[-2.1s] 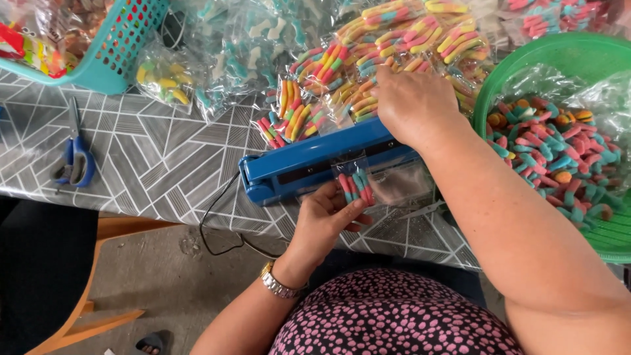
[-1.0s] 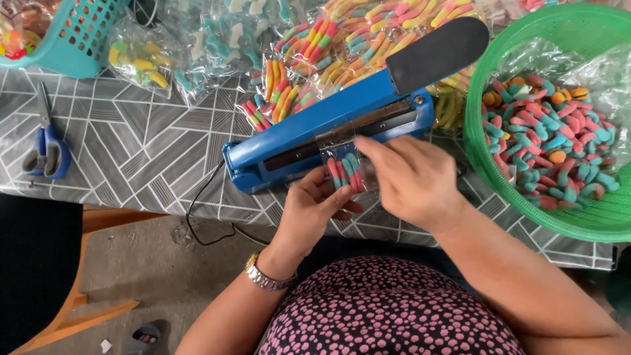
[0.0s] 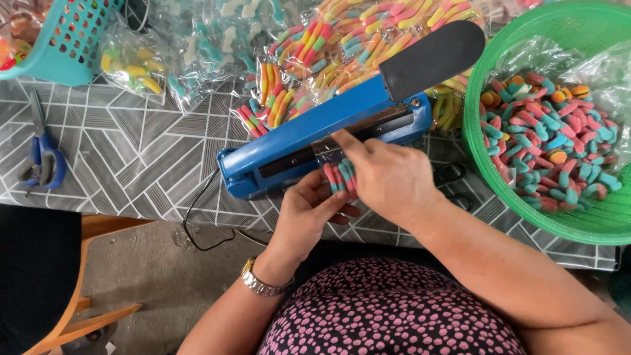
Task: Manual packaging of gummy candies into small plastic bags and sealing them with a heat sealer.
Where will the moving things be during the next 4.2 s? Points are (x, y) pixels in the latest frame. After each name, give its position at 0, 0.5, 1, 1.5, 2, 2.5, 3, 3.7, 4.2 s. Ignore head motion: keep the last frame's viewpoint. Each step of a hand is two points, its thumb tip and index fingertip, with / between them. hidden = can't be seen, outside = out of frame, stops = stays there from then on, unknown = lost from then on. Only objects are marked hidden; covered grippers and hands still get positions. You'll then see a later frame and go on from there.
clear plastic sleeve bag with gummies: (338, 174) (342, 172) (343, 166) (357, 176) (356, 182) (380, 176) (410, 186) (376, 189) (372, 177)
left hand: (346, 193)/(345, 171) (346, 185)/(344, 161) (348, 174)/(346, 137) (362, 202)/(345, 142) (373, 190)/(367, 182) (363, 189)/(365, 165) (389, 189)/(386, 193) (373, 176)/(377, 166) (368, 165)/(372, 160)
right hand: (354, 153)/(338, 137) (375, 152)/(353, 135) (372, 158)/(363, 153) (384, 155)/(368, 146) (377, 191)/(374, 201) (379, 207)/(375, 191) (433, 160)/(435, 161) (562, 116)/(559, 112) (530, 135)/(529, 120)

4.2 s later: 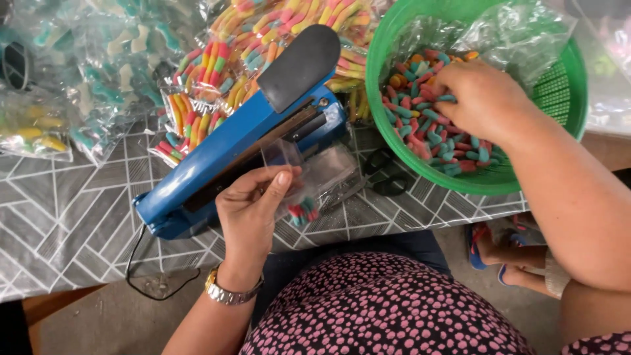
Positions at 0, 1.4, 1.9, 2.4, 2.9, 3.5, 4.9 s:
clear plastic sleeve bag with gummies: (294, 187) (302, 196) (303, 197) (308, 196) (309, 194) (310, 195) (322, 197)
bunch of pink and blue gummy worms: (443, 98) (440, 104) (460, 98) (474, 127) (474, 144) (479, 171) (362, 162)
left hand: (285, 177)/(290, 170) (298, 192)/(303, 187) (297, 192)/(300, 187) (301, 191)/(304, 188) (302, 190)/(305, 186) (303, 191)/(305, 186) (328, 208)/(330, 201)
right hand: (438, 109)/(434, 96) (439, 115)/(432, 97) (458, 110)/(457, 89) (465, 137)/(464, 125) (466, 156)/(461, 151) (482, 182)/(459, 164) (375, 154)/(354, 148)

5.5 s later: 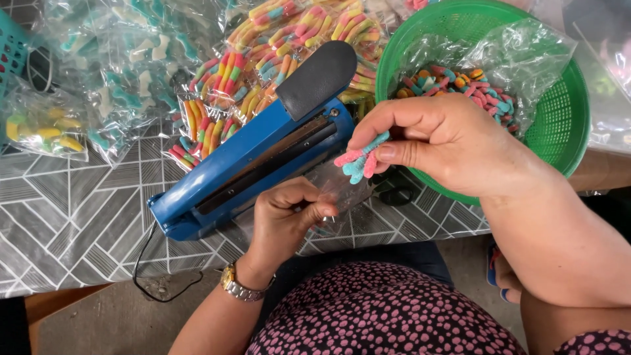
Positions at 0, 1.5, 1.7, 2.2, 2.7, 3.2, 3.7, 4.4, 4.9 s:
bunch of pink and blue gummy worms: (362, 159) (365, 172) (365, 170) (365, 172) (365, 176) (357, 174) (362, 181) (365, 181) (357, 172)
left hand: (334, 213)/(332, 205) (342, 218)/(335, 210) (340, 215)/(329, 211) (339, 215)/(327, 208) (339, 214)/(331, 210) (337, 213)/(330, 210) (339, 214)/(331, 209) (339, 213)/(331, 209) (341, 207)/(342, 182)
right hand: (372, 156)/(352, 149) (374, 166)/(353, 161) (369, 174)/(350, 161) (363, 158)/(351, 160) (358, 153)/(348, 164) (357, 167)/(344, 161) (358, 175)/(359, 176) (359, 175)/(355, 178) (353, 181)/(345, 166)

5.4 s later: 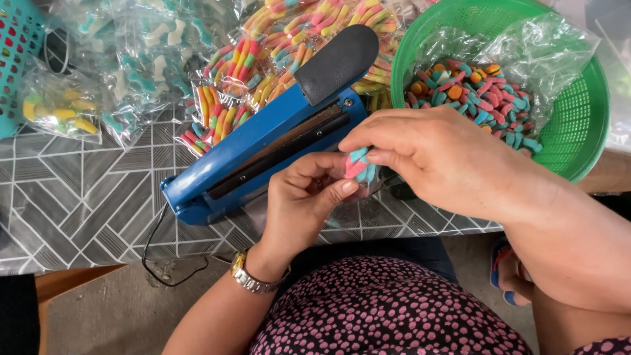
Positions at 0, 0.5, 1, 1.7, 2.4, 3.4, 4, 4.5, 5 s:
clear plastic sleeve bag with gummies: (349, 189) (352, 190) (351, 188) (352, 189) (350, 192) (343, 196) (345, 192) (345, 204) (346, 199)
bunch of pink and blue gummy worms: (360, 165) (356, 165) (351, 161) (355, 174) (349, 176) (345, 182) (348, 177) (350, 195) (345, 191)
left hand: (353, 187)/(353, 163) (358, 185)/(352, 163) (353, 171)/(345, 143) (358, 179)/(330, 132) (358, 200)/(361, 180) (363, 199)/(351, 164) (360, 205)/(362, 178) (354, 220)/(353, 195) (355, 206)/(353, 186)
right hand: (371, 158)/(341, 145) (355, 156)/(350, 149) (359, 159)/(340, 139) (359, 165)/(356, 161) (355, 168)/(350, 163) (352, 168)/(349, 171) (363, 150)/(361, 165) (367, 183)/(373, 187) (357, 190)/(350, 182)

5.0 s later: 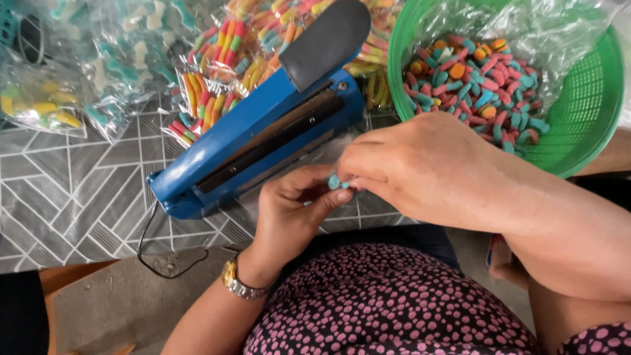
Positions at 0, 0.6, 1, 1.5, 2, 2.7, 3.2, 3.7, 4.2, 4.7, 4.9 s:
blue heat sealer: (259, 127) (259, 127) (259, 127) (259, 127) (259, 127) (259, 127) (263, 134) (263, 147) stops
clear plastic sleeve bag with gummies: (341, 190) (335, 183) (336, 175) (326, 176) (293, 177) (290, 177) (289, 179) (292, 182) stops
bunch of pink and blue gummy worms: (340, 182) (332, 187) (338, 185) (329, 191) (287, 167) (281, 163) (279, 162) (282, 163) stops
left hand: (351, 198)/(348, 176) (351, 194)/(345, 181) (334, 183)/(332, 172) (315, 181)/(311, 178) (315, 178)/(309, 184) (298, 171)/(299, 181) (292, 176)/(304, 178) (294, 175)/(306, 176) (308, 189)/(312, 179) (305, 185)/(311, 175) (305, 183)/(311, 178)
right hand: (353, 181)/(345, 172) (337, 190)/(339, 171) (338, 171)/(343, 165) (343, 160)/(341, 179) (294, 149)/(288, 126) (277, 161)/(277, 124) (203, 58)/(253, 13) (239, 64)/(267, 32) (257, 62)/(274, 44) (260, 62)/(277, 61) (260, 62)/(279, 61)

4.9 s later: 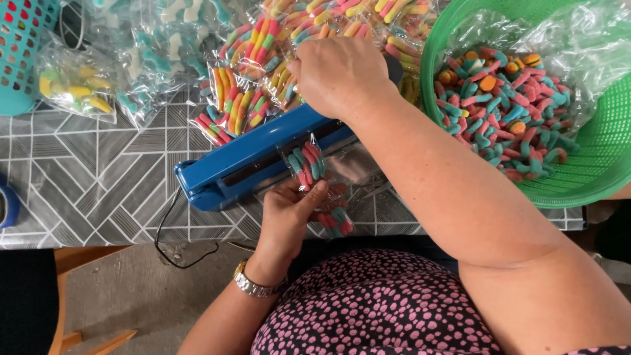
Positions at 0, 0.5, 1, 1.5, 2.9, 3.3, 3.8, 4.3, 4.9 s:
blue heat sealer: (283, 149) (280, 150) (280, 150) (280, 150) (283, 143) (283, 132) stops
bunch of pink and blue gummy worms: (307, 164) (305, 164) (306, 164) (306, 164) (306, 164) (306, 163) (306, 164) (299, 179) (304, 167)
left hand: (326, 184)/(332, 180) (324, 182)/(331, 179) (323, 181)/(330, 180) (324, 182)/(331, 177) (321, 179)/(333, 179) (321, 180)/(328, 180) (323, 175)/(324, 183) (323, 180)/(322, 188) (323, 174)/(323, 183)
right hand: (291, 62)/(309, 62) (284, 65)/(317, 78) (281, 68)/(320, 88) (280, 69)/(323, 93) (273, 56)/(309, 72) (333, 141)/(310, 131) (335, 149)/(304, 128) (301, 159)/(280, 147) (324, 142)/(304, 135)

